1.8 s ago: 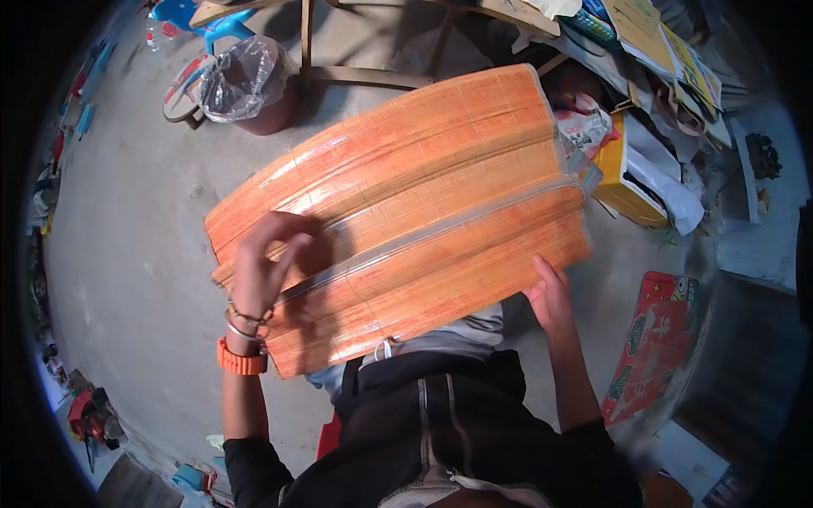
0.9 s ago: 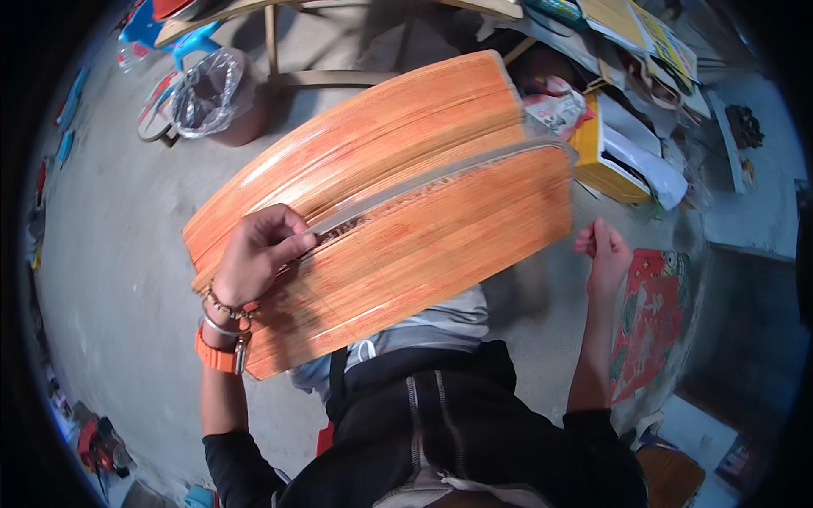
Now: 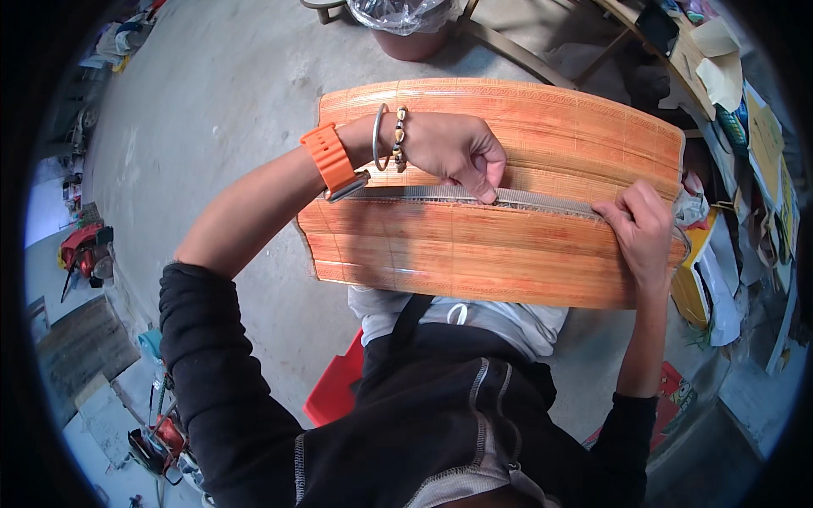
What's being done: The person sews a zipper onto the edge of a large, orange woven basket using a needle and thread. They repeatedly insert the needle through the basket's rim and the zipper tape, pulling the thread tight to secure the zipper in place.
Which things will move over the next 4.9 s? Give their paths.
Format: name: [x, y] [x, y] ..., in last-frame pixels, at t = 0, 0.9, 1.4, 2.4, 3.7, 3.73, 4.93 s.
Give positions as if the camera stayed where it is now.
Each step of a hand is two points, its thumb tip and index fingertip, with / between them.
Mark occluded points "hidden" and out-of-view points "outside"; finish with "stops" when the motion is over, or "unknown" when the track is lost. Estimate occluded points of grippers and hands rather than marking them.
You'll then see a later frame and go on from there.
orange woven bamboo mat with gray trim: [493, 190] [519, 184] [572, 197] [607, 205] [607, 210] [607, 210] [621, 206]
sewing needle with dark thread: hidden hidden [706, 223] [656, 240] [659, 252] [658, 252] hidden
left hand: [492, 206]/[480, 199] [464, 204]/[473, 195] [555, 217]/[565, 209] [637, 212]/[636, 210] [638, 232]/[634, 225] [639, 233]/[635, 226] [636, 253]/[645, 251]
right hand: [597, 204]/[627, 211] [605, 200]/[611, 196] [710, 239]/[710, 221] [651, 255]/[657, 249] [656, 259]/[666, 260] [655, 259]/[666, 259] [690, 287]/[689, 287]

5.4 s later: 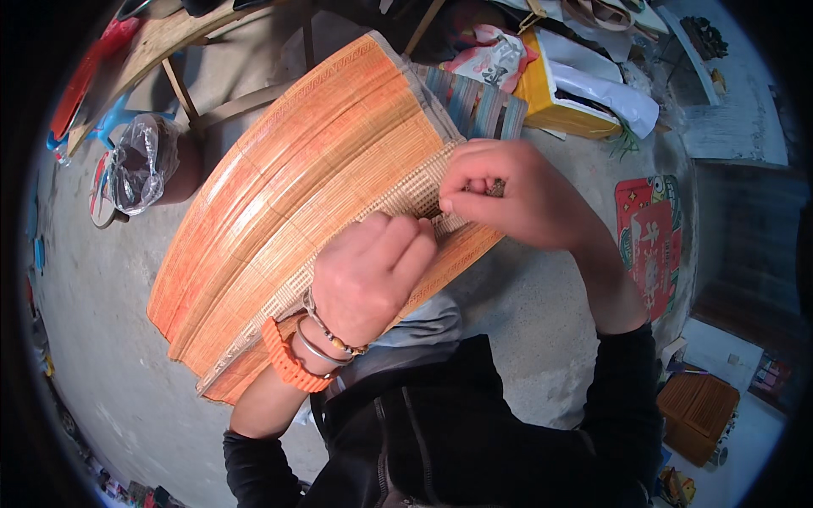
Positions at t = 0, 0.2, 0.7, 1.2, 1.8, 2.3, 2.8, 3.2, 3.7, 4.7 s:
orange woven bamboo mat with gray trim: [324, 210] [335, 209] [346, 213] [343, 214] [355, 209] [340, 224] [331, 233] [283, 272] [269, 282] [255, 285]
sewing needle with dark thread: [440, 213] [475, 86] hidden hidden hidden hidden hidden [728, 112] [700, 126] [346, 305]
left hand: [416, 247]/[422, 238] [437, 252]/[426, 242] [426, 242]/[414, 243] [426, 241]/[414, 244] [417, 231]/[404, 224] [394, 223]/[381, 226] [382, 261]/[366, 261] [333, 313]/[324, 314] [326, 315]/[330, 312] [321, 340]/[313, 329]
right hand: [453, 202]/[454, 197] [470, 95]/[469, 109] outside [670, 20]/[671, 19] [701, 27]/[701, 30] unknown

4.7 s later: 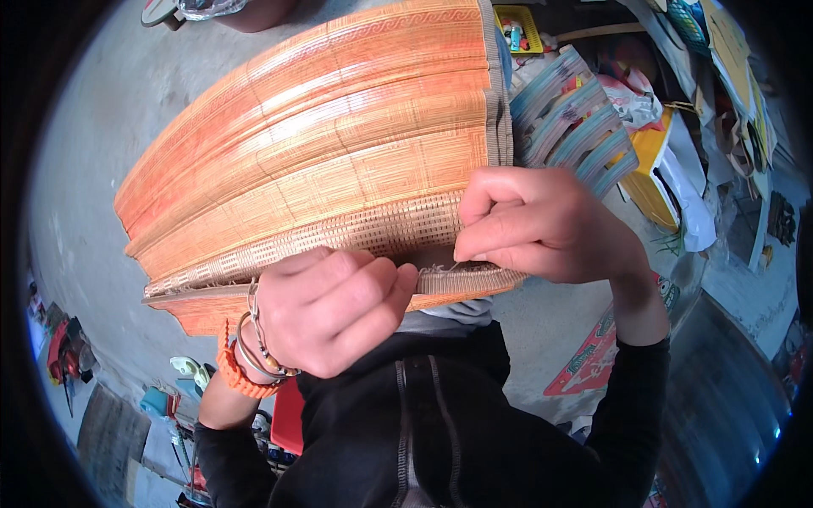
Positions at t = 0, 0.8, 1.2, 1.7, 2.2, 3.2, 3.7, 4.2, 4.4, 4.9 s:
orange woven bamboo mat with gray trim: [337, 171] [333, 174] [327, 177] [327, 175] [324, 178] [306, 191] [305, 186] [305, 186] [302, 183] [308, 169]
sewing needle with dark thread: [452, 265] [455, 257] hidden hidden hidden hidden [727, 246] [542, 204] [496, 199] [422, 200]
left hand: [387, 286]/[397, 273] [413, 283]/[401, 272] [419, 272]/[413, 257] [416, 266]/[414, 257] [415, 244]/[412, 236] [421, 191]/[408, 200] [412, 177]/[400, 183] [383, 205]/[376, 204] [375, 207]/[373, 205] [377, 201]/[377, 198]
right hand: [486, 255]/[468, 256] [477, 249]/[460, 249] [460, 255]/[445, 257] [458, 257]/[448, 253] [454, 215]/[443, 192] unknown

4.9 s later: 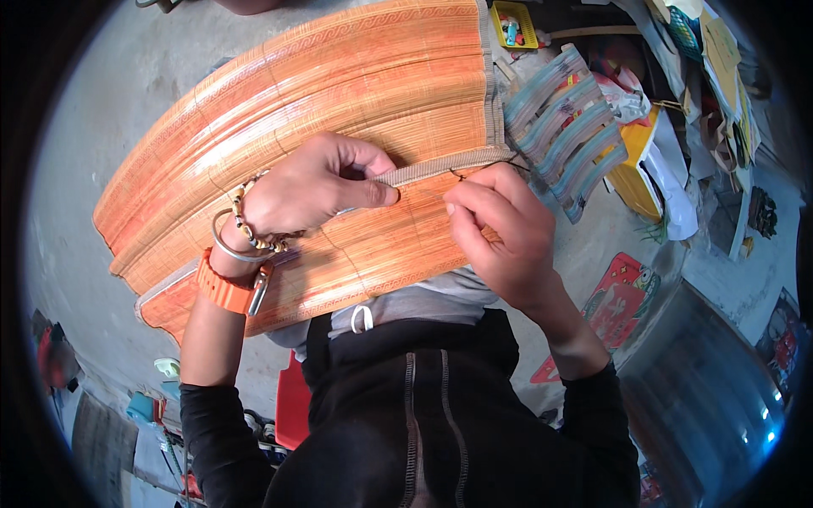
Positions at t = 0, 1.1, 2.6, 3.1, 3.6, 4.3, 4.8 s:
orange woven bamboo mat with gray trim: [318, 165] [317, 162] [313, 162] [321, 158] [309, 166] [299, 176] [298, 175]
sewing needle with dark thread: [443, 201] [421, 214] hidden hidden hidden hidden hidden
left hand: [393, 201]/[391, 197] [391, 216]/[383, 202] [391, 240]/[386, 224] [392, 241]/[383, 227] [350, 247]/[342, 229] [349, 252]/[344, 242] [359, 249]/[351, 248]
right hand: [457, 203]/[452, 196] [436, 225]/[434, 211] unknown

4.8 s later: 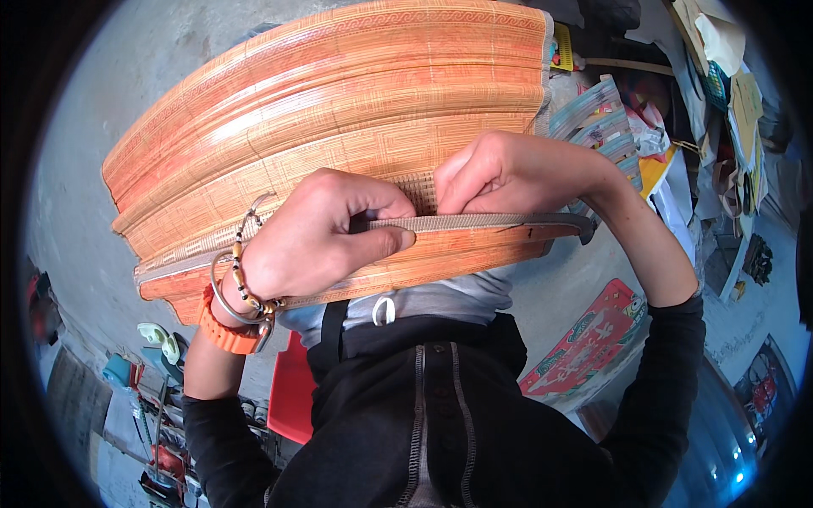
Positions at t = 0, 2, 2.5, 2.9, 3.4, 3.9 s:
left hand: [403, 240]/[393, 238] [409, 204]/[398, 209] [417, 207]/[413, 204] [415, 207]/[408, 203] [411, 210]/[405, 200] [409, 233]/[413, 222]

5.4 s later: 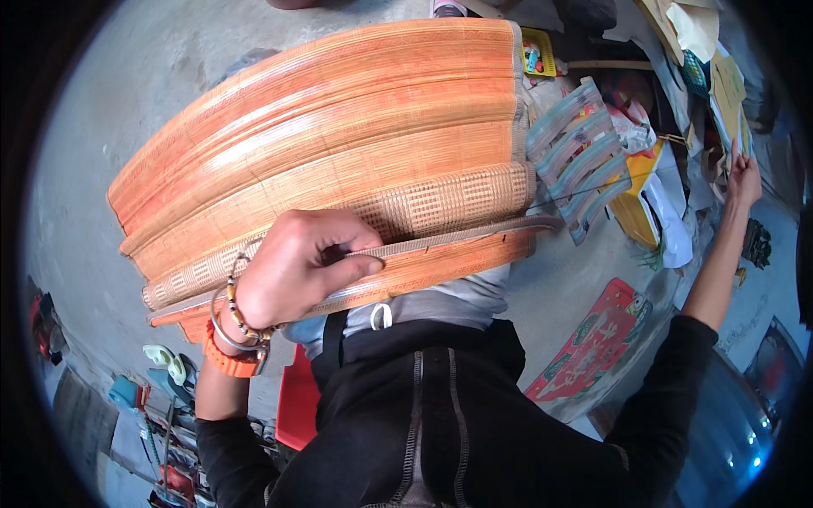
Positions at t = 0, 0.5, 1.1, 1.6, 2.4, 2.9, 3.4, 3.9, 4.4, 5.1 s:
orange woven bamboo mat with gray trim: [339, 171] [334, 187] [327, 194] [327, 192] [315, 202] [314, 203] [313, 203] [316, 207] [316, 202] [315, 201]
sewing needle with dark thread: [737, 157] hidden hidden hidden [612, 234] [489, 232] [420, 233] [381, 234] [380, 230] [375, 227]
left hand: [366, 268]/[364, 255] [351, 269]/[347, 258] [360, 268]/[358, 261] [362, 266]/[360, 258] [363, 246]/[360, 234] [366, 240]/[361, 229] [358, 238]/[353, 225] [353, 238]/[352, 229] [352, 224]/[346, 225] [352, 229]/[347, 222]
right hand: [744, 150]/[742, 146] [419, 230]/[412, 232] [415, 252]/[398, 255] [401, 243]/[387, 243] [559, 254]/[561, 241] unknown

